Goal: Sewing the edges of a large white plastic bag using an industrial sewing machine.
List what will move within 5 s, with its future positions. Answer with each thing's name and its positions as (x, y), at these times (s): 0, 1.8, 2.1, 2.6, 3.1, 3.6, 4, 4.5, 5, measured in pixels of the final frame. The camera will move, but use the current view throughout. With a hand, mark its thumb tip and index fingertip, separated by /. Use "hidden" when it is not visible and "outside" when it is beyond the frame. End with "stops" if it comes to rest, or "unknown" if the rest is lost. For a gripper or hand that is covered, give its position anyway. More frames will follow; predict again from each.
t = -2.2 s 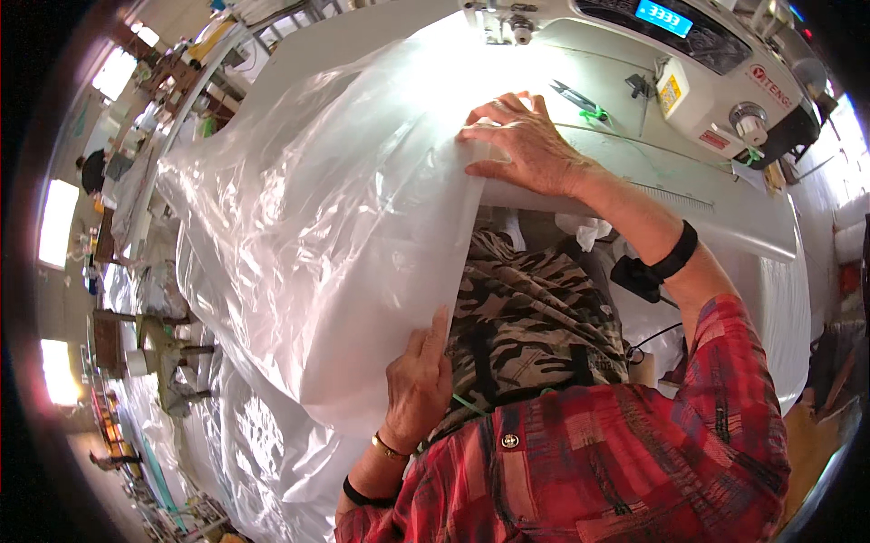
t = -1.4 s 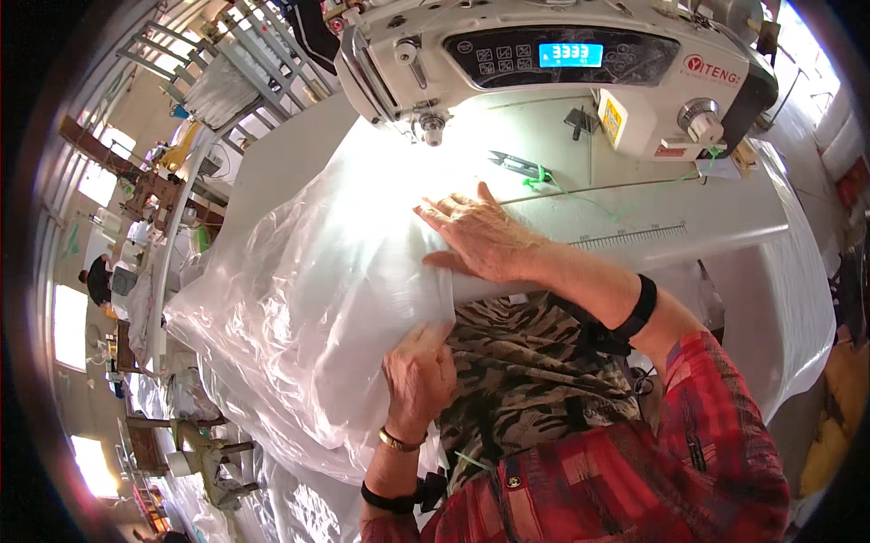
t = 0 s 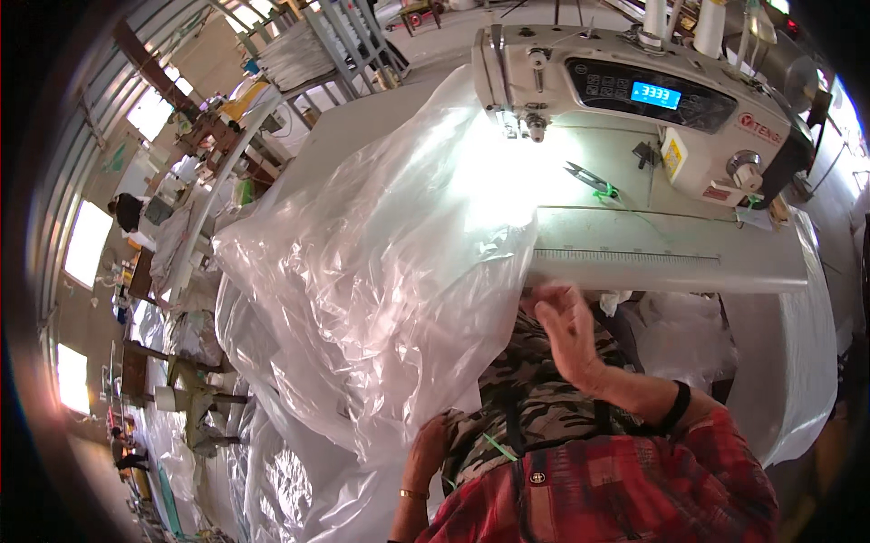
large white plastic bag: (381, 265) (393, 317) (412, 330) (421, 276) (389, 267) (394, 292) (409, 298) (412, 305) (418, 311)
left hand: (452, 427)/(454, 416) (355, 413)/(373, 412) (441, 415)/(452, 409) (344, 347)/(355, 335) (309, 365)/(306, 363) (455, 368)/(460, 349) (465, 407)/(462, 406) (451, 414)/(440, 413) (476, 402)/(471, 380)
right hand: (533, 305)/(534, 284) (535, 370)/(517, 358) (539, 364)/(525, 345) (543, 359)/(525, 356) (483, 358)/(477, 363) (498, 385)/(496, 380) (531, 389)/(526, 390) (520, 346)/(513, 317) (497, 432)/(501, 427)

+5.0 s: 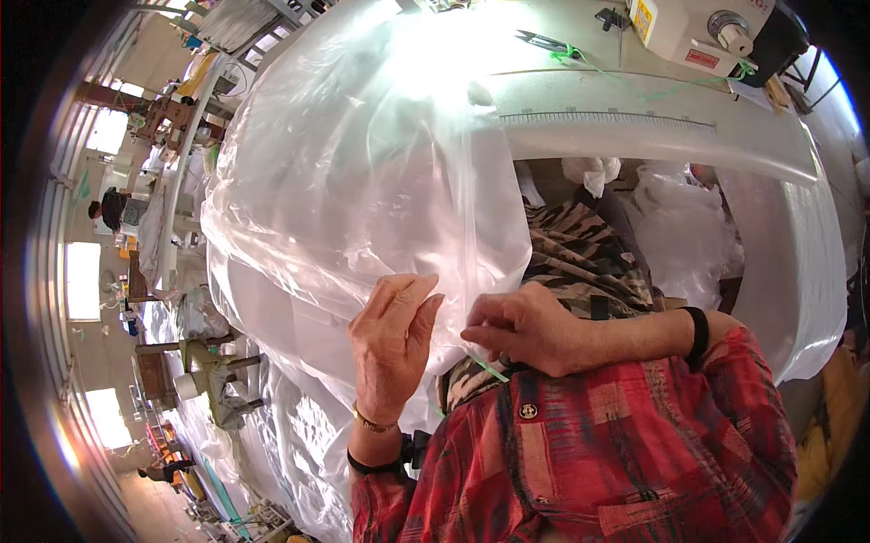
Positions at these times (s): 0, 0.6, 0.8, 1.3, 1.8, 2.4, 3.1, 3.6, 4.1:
large white plastic bag: (360, 210) (357, 215) (355, 209) (345, 217) (336, 225) (351, 200) (332, 140) (317, 155) (298, 192)
left hand: (443, 305)/(432, 280) (447, 263)/(449, 268) (435, 254)/(443, 254) (482, 272)/(480, 270) (458, 282)/(455, 258) (500, 277)/(504, 249) (459, 170)/(463, 155) (448, 88)/(448, 73) (469, 279)/(469, 267)
right hand: (471, 338)/(477, 332) (522, 226)/(538, 206) (505, 252)/(508, 246) (495, 342)/(497, 335) (477, 244)/(478, 257) (476, 99)/(489, 90) (464, 93)/(473, 78) (483, 82)/(480, 70) (428, 134)/(414, 96)

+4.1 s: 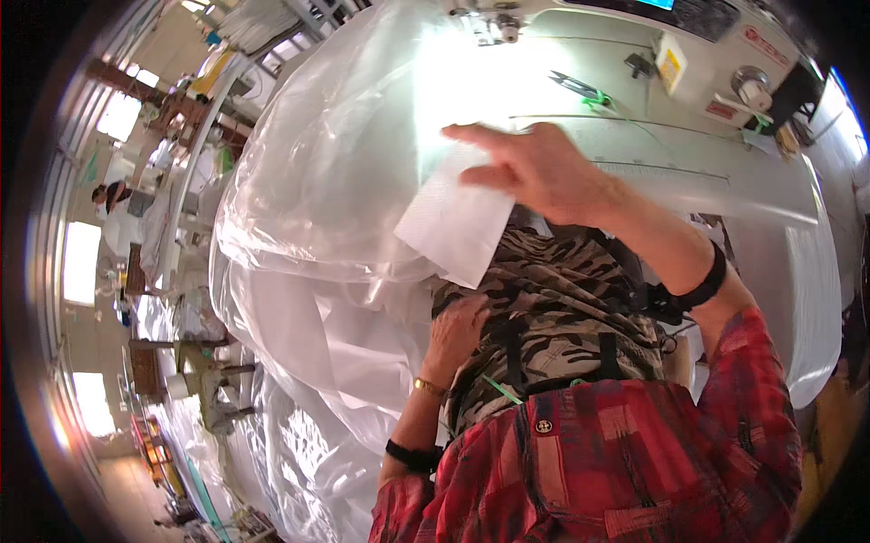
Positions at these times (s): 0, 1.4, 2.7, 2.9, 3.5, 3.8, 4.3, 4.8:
large white plastic bag: (333, 217) (357, 176) (387, 220) (391, 218) (379, 236) (375, 246) (379, 232) (383, 214)
left hand: (485, 310)/(484, 298) (391, 198)/(385, 193) (464, 299)/(471, 279) (511, 270)/(514, 249) (503, 296)/(504, 274) (484, 279)/(479, 271) (490, 279)/(488, 270) (478, 255)/(468, 256)
right hand: (470, 173)/(457, 133) (537, 259)/(532, 238) (528, 278)/(523, 298) (528, 288)/(524, 304) (519, 299)/(518, 311) (521, 299)/(518, 301) (526, 240)/(521, 227) (545, 278)/(547, 250)

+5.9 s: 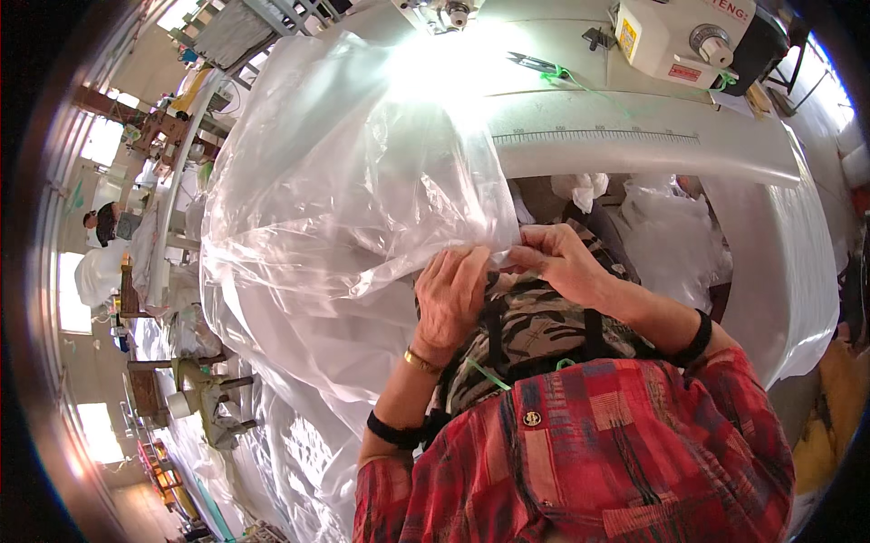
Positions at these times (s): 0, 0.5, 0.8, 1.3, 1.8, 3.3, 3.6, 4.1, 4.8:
large white plastic bag: (347, 210) (341, 214) (335, 215) (332, 216) (329, 208) (336, 201) (332, 193) (336, 179) (318, 175)
left hand: (484, 261)/(482, 248) (499, 278)/(504, 257) (490, 284)/(477, 256) (436, 313)/(417, 294) (491, 239)/(520, 233) (540, 347)/(540, 313) (492, 281)/(500, 257) (482, 270)/(496, 260) (458, 190)/(463, 187)
right hand: (509, 249)/(501, 253) (518, 234)/(503, 261) (507, 231)/(498, 253) (497, 239)/(487, 257) (492, 257)/(501, 264) (480, 236)/(500, 255) (476, 232)/(486, 257) (466, 121)/(483, 104) (459, 114)/(478, 99)

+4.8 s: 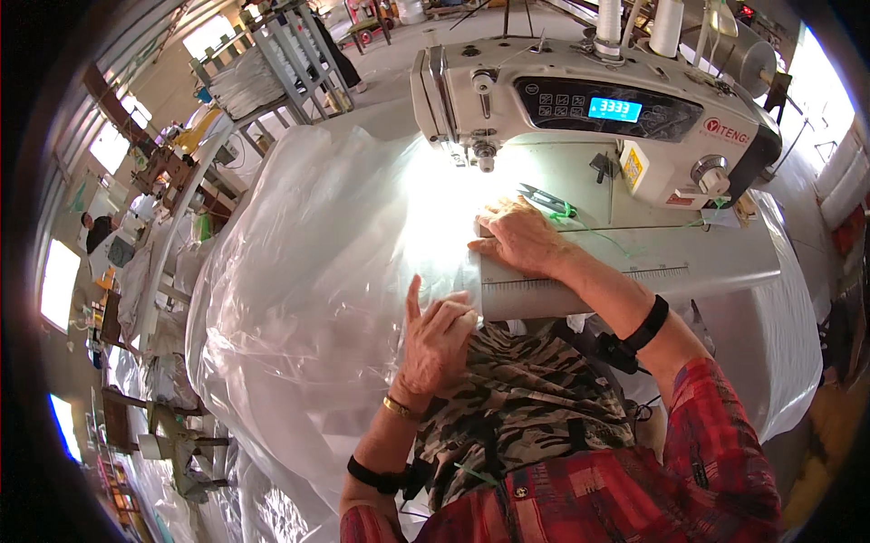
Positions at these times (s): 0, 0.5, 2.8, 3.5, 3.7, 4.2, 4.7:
large white plastic bag: (333, 292) (319, 285) (290, 289) (302, 257) (294, 247) (287, 243) (284, 248)
black thread snips: (546, 200) (546, 200) (470, 197) (583, 266) (609, 284) (657, 320) hidden
green string: (623, 251) (623, 251) (623, 251) (623, 251) (623, 251) (623, 251) (707, 276)
left hand: (467, 322)/(472, 321) (463, 250)/(462, 257) (391, 226)/(391, 224) (374, 219)/(373, 213) (370, 219)/(369, 214) (364, 221)/(361, 214) (362, 221)/(360, 214)
right hand: (471, 245)/(489, 229) (476, 235)/(485, 228) (471, 207)/(489, 208) (620, 368)/(622, 350) (618, 375)/(617, 364) (681, 314)/(701, 303) (675, 313)/(674, 301)

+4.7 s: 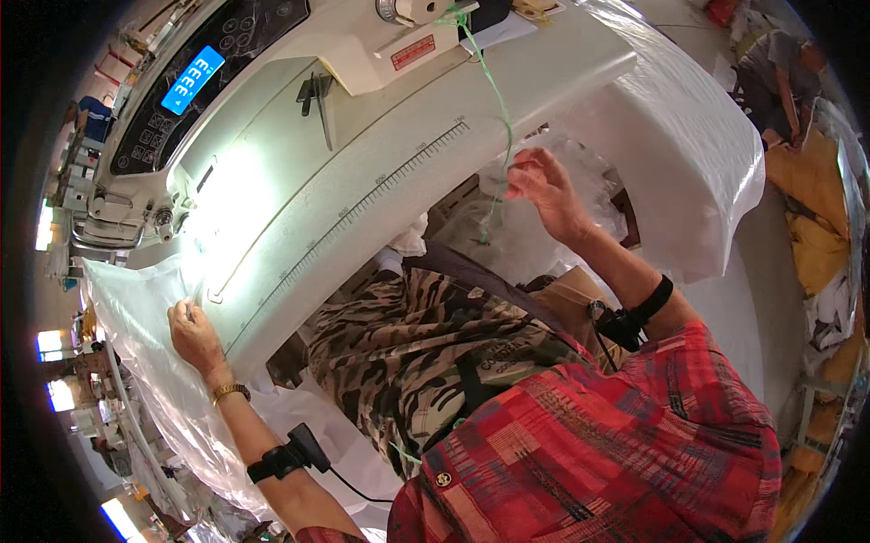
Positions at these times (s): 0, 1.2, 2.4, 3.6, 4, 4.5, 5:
large white plastic bag: (163, 380) (168, 379) (200, 397) (264, 399) (259, 394) (285, 314) (275, 293)
green string: (503, 115) (502, 101) hidden (502, 86) stops
left hand: (190, 307)/(187, 301) (192, 308)/(190, 305) (312, 320)/(307, 301) (244, 524)/(232, 522) (216, 338)/(198, 331) (241, 283)/(221, 270) (222, 292)/(210, 280)
right hand: (512, 172)/(510, 157) (539, 165)/(531, 190) (336, 372)/(325, 329) (370, 222)/(365, 226) (288, 225)/(292, 242) (531, 269)/(529, 257) (638, 235)/(645, 218)

